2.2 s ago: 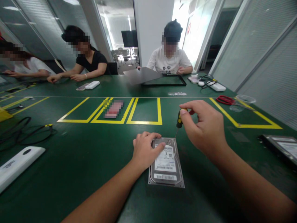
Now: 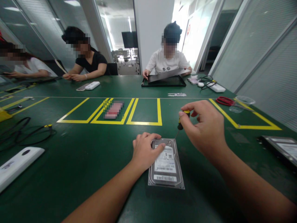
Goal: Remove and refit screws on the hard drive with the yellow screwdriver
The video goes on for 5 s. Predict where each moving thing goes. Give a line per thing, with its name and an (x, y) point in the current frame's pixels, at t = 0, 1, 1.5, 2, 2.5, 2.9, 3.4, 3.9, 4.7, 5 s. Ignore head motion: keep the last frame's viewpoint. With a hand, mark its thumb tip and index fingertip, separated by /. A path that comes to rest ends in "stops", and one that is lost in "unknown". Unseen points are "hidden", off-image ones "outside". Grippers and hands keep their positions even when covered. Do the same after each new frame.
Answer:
yellow and black screwdriver: (181, 121) (182, 121) (181, 122) (181, 120) (181, 115) (202, 106) (205, 105) (190, 135) (186, 143) (186, 150)
right hand: (184, 113)/(183, 112) (182, 114)/(183, 107) (181, 115)/(181, 109) (177, 118)/(179, 108) (175, 115)/(176, 114) (194, 103)/(193, 101) (195, 109)/(194, 102) (193, 141)/(183, 132) (194, 154)/(183, 148) (201, 150)/(186, 140)

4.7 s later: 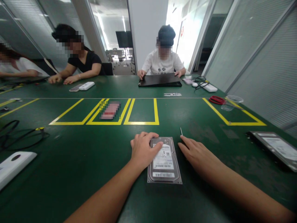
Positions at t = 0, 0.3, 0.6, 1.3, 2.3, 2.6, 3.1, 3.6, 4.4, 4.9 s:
yellow and black screwdriver: (183, 140) (183, 147) stops
small metal screw: (230, 123) (230, 123) hidden hidden hidden hidden hidden (167, 142) (176, 153) (178, 156)
left hand: (160, 143)/(158, 137) (160, 143)/(158, 137) (161, 142)/(158, 137) (160, 142)/(158, 137) (160, 142)/(159, 137) (160, 143)/(158, 137) (160, 143)/(159, 137) (161, 142)/(158, 137) (169, 147)/(171, 143) (168, 148)/(171, 146)
right hand: (190, 151)/(180, 145) (197, 146)/(182, 138) (217, 130)/(223, 130) (228, 125)/(227, 121) (234, 123)/(232, 125) (236, 122)/(234, 125) (225, 115)/(226, 119) (166, 137)/(167, 142) (169, 144)/(170, 149) (170, 146)/(169, 151)

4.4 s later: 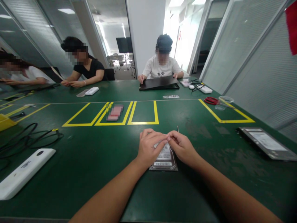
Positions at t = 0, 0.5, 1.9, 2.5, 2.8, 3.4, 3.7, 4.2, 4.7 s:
small metal screw: (168, 138) (168, 140) hidden hidden hidden hidden (155, 145) (171, 144) hidden
left hand: (166, 140)/(168, 137) (165, 141)/(168, 139) (158, 135)/(159, 138) (155, 136)/(156, 138) (149, 142)/(151, 145) (149, 143)/(151, 146) (154, 145)/(154, 147) (170, 144)/(171, 147) (173, 145)/(175, 148)
right hand: (166, 137)/(168, 142) (167, 139)/(167, 143) (177, 143)/(177, 140) (180, 137)/(179, 132) (180, 135)/(179, 131) (179, 132)/(177, 128) (179, 131)/(178, 127) (182, 129)/(181, 126) (182, 129)/(182, 126)

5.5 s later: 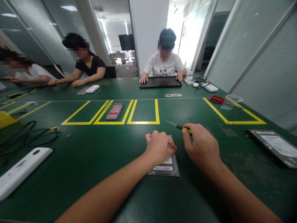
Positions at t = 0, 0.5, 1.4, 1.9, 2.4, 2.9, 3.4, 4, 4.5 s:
yellow and black screwdriver: (182, 128) (191, 126) (192, 133) (189, 133) (188, 133) (186, 135) (185, 137) stops
left hand: (174, 149)/(176, 150) (168, 144)/(169, 139) (166, 153)/(160, 132) (167, 153)/(163, 136) stops
right hand: (186, 132)/(185, 127) (189, 127)/(197, 120) (192, 129)/(201, 116) (189, 130)/(197, 118) (187, 131)/(195, 118) (186, 134)/(192, 120) (187, 134)/(188, 124) (182, 140)/(187, 129) (181, 141)/(187, 129)

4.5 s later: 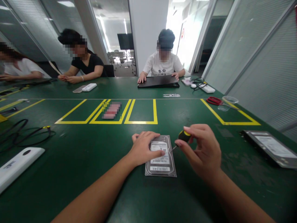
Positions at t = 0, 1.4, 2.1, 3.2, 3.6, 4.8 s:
yellow and black screwdriver: (181, 139) (181, 136) (180, 136) (178, 135) stops
right hand: (179, 141)/(185, 129) (186, 138)/(187, 122) (182, 133)/(184, 125) (178, 130)/(179, 123) stops

